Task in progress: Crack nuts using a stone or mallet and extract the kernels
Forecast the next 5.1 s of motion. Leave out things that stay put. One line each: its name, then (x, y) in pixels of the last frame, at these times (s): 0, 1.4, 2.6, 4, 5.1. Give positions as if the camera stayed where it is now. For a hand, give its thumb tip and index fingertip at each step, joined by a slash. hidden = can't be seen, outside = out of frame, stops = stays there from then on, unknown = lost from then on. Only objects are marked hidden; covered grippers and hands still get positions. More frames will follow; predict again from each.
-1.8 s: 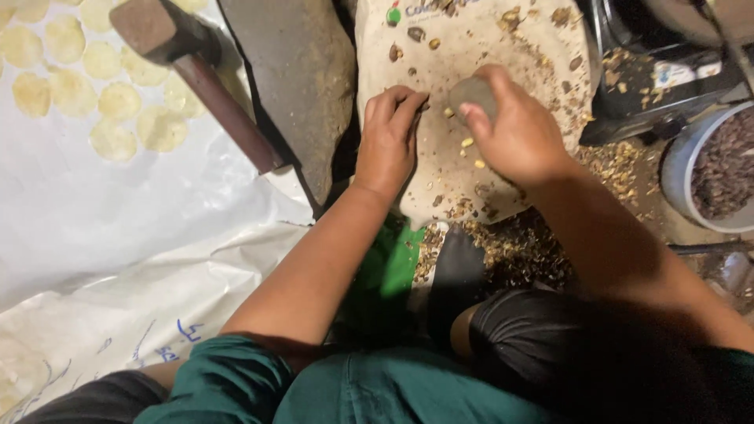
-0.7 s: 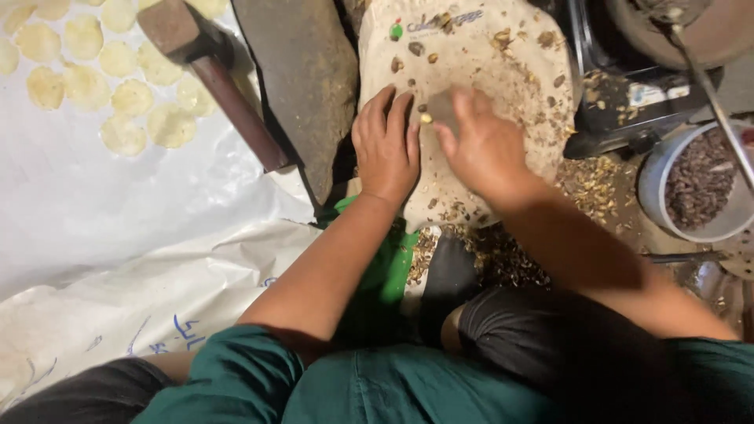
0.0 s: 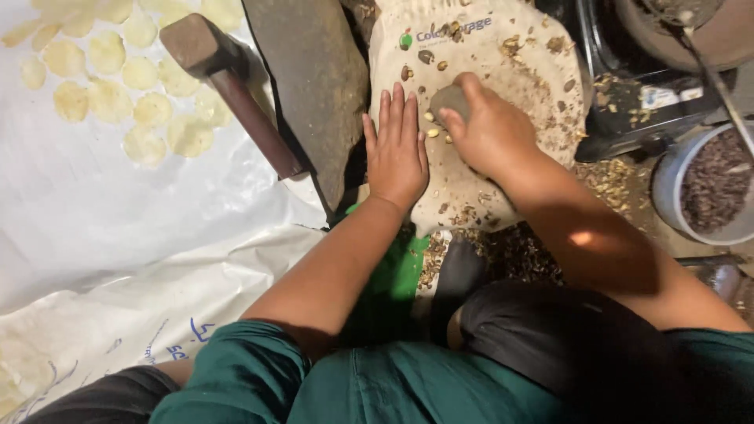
round grey stone: (451, 105) (166, 98) stops
mallet with brown handle: (226, 82) (226, 82) (226, 82) hidden (141, 60)
left hand: (417, 134)/(407, 93) (441, 134)/(443, 115) (441, 137)/(458, 138) (242, 17)/outside (167, 107)/(157, 107)
right hand: (446, 105)/(459, 77) (487, 163)/(492, 150) (489, 167)/(488, 154) (345, 101)/(327, 61) (120, 80)/(153, 78)

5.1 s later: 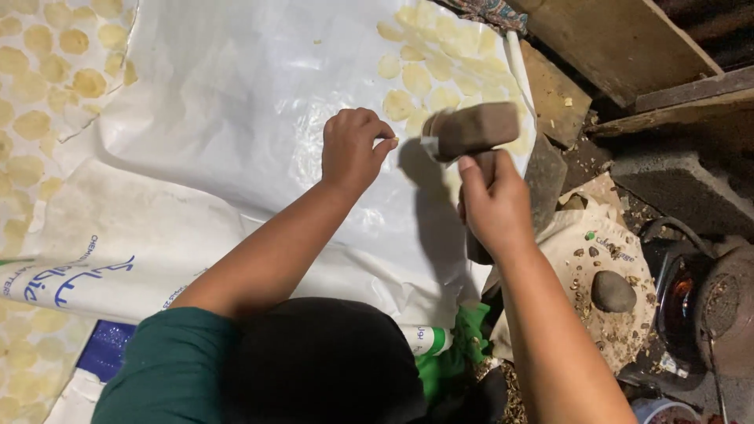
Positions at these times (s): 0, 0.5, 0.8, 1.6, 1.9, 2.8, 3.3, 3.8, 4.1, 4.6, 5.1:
mallet with brown handle: (477, 159) (452, 135) (439, 151) (467, 118) (451, 144) (432, 115) (528, 67) (433, 103) (426, 114) (442, 83) (422, 151)
left hand: (392, 145)/(389, 140) (377, 141)/(375, 132) (376, 140)/(375, 136) (375, 131)/(370, 132) (376, 135)/(371, 133) (370, 120)/(372, 119) (373, 119)/(371, 88) (353, 153)/(350, 135) (342, 152)/(343, 138) (369, 152)/(361, 147) (342, 162)/(348, 155)
right hand: (468, 163)/(475, 176) (433, 146)/(456, 153) (424, 151)/(445, 154) (441, 130)/(461, 129) (424, 146)/(447, 156) (425, 125)/(442, 126) (471, 68)/(481, 68) (412, 108)/(429, 116) (399, 122)/(424, 130) (417, 77)/(427, 94) (402, 158)/(425, 164)

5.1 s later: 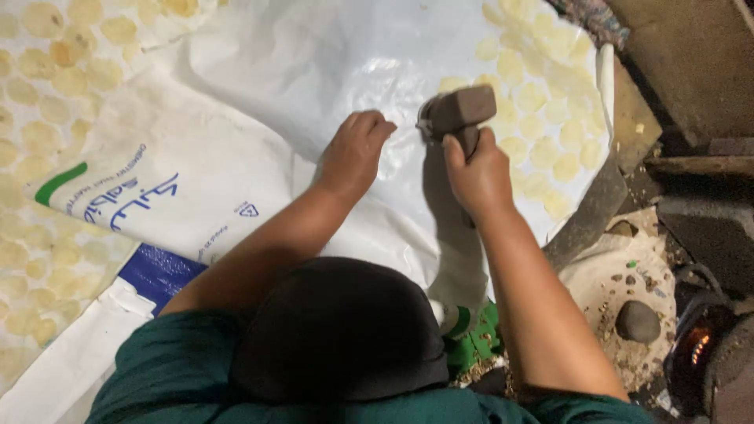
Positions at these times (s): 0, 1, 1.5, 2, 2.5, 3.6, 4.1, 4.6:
mallet with brown handle: (464, 134) (462, 119) (481, 237) (551, 265) (561, 256) (613, 268) stops
long-handled wire strainer: hidden hidden hidden outside outside (659, 375) (590, 358) (590, 358)
white plastic sheet with flattened yellow chips: (353, 112) (353, 112) (353, 112) (386, 97) (404, 73) (677, 287) stops
left hand: (382, 133)/(389, 126) (362, 105)/(377, 82) (380, 120)/(397, 105) (447, 103)/(436, 60) (456, 57)/(449, 15) unknown
right hand: (445, 138)/(466, 148) (439, 132)/(461, 133) (455, 240)/(475, 240) (503, 255)/(506, 261) (521, 272)/(533, 261) (663, 421)/outside (647, 314)/(638, 322) (645, 313)/(639, 317)

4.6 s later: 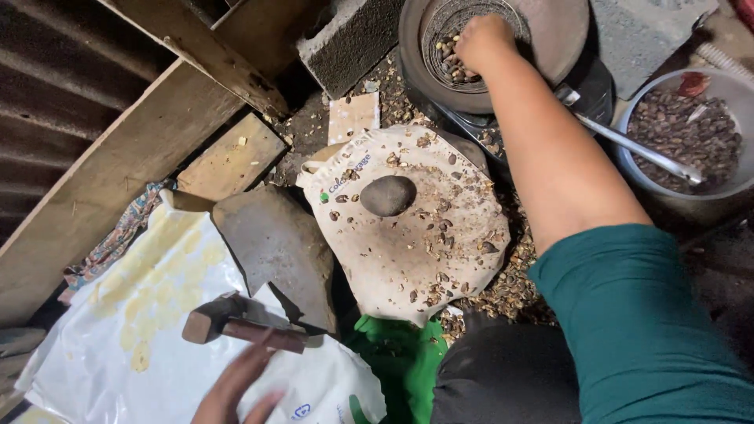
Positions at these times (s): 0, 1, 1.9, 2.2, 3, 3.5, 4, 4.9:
round grey stone: (388, 196) (366, 204) (390, 242) (395, 226) (381, 229) (385, 245) (398, 255) (382, 244)
left hand: (290, 371)/(291, 318) (309, 263)/(318, 250) (371, 249)/(366, 240) (368, 250)/(363, 243) (366, 255)/(359, 240) (355, 254)/(354, 239) (373, 250)/(365, 246) (363, 252)/(357, 248)
right hand: (464, 43)/(468, 53) (362, 244)/(342, 201) (383, 253)/(375, 224) (386, 239)/(386, 215) (371, 246)/(369, 219) (382, 260)/(375, 232) (394, 267)/(388, 240) (378, 260)/(368, 235)

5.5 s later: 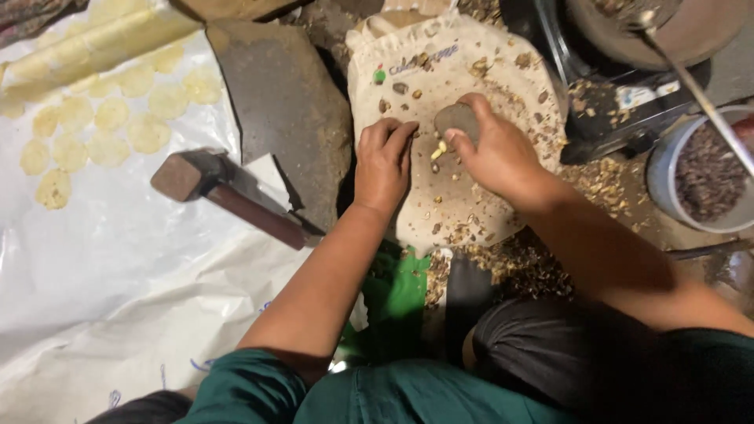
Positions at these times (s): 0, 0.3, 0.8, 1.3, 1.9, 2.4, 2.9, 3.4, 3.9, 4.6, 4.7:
round grey stone: (457, 124) (446, 140) (451, 119) (448, 144) (444, 121) (432, 120) (427, 122) (500, 149) (478, 181) (522, 152) (526, 152)
left hand: (412, 139)/(419, 124) (423, 139)/(417, 132) (410, 141)/(412, 129) (425, 142)/(416, 135) (407, 139)/(408, 115) (417, 160)/(387, 124) (421, 165)/(407, 125) (454, 171)/(442, 155) (439, 193)/(432, 157) (434, 186)/(430, 176) (430, 181)/(429, 174)
right hand: (453, 137)/(462, 104) (448, 154)/(443, 120) (446, 137)/(451, 103) (448, 154)/(446, 117) (441, 134)/(446, 103) (432, 142)/(429, 106) (430, 134)/(426, 101) (493, 153)/(500, 120) (467, 186)/(472, 153) (488, 168)/(489, 129) (486, 172)/(489, 127)

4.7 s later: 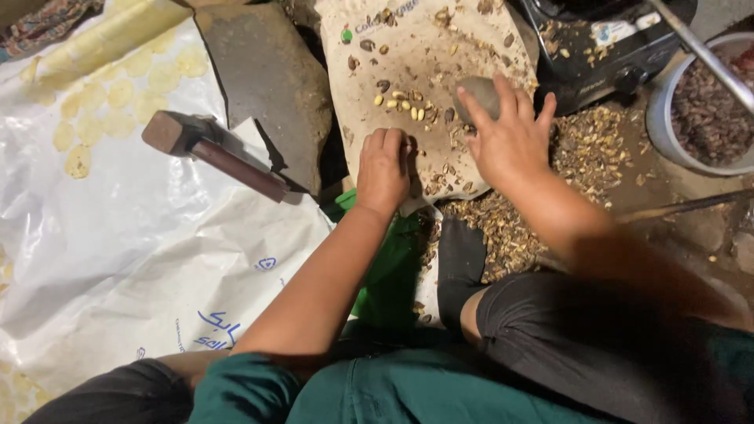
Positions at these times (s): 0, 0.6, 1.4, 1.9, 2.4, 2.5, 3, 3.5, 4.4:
round grey stone: (479, 100) (504, 108) stops
handful of nuts with pale yellow kernels: (404, 105) (404, 105) (404, 105) (404, 105) (404, 105) (404, 105) (421, 121) (442, 111) (388, 139)
left hand: (408, 149)/(405, 143) (388, 143)/(399, 136) (393, 165)/(395, 163) (367, 170)/(382, 174) (362, 172)/(379, 181) (371, 175)/(388, 184) (352, 131)/(355, 119) (386, 107)/(387, 101) (372, 116)/(389, 110)
right hand: (464, 134)/(462, 85) (411, 151)/(401, 153) (412, 133)/(423, 136) (411, 90)/(404, 83) (415, 78)/(420, 81) (411, 104)/(409, 100) (413, 139)/(407, 131) (421, 129)/(421, 123) (395, 116)/(387, 116)

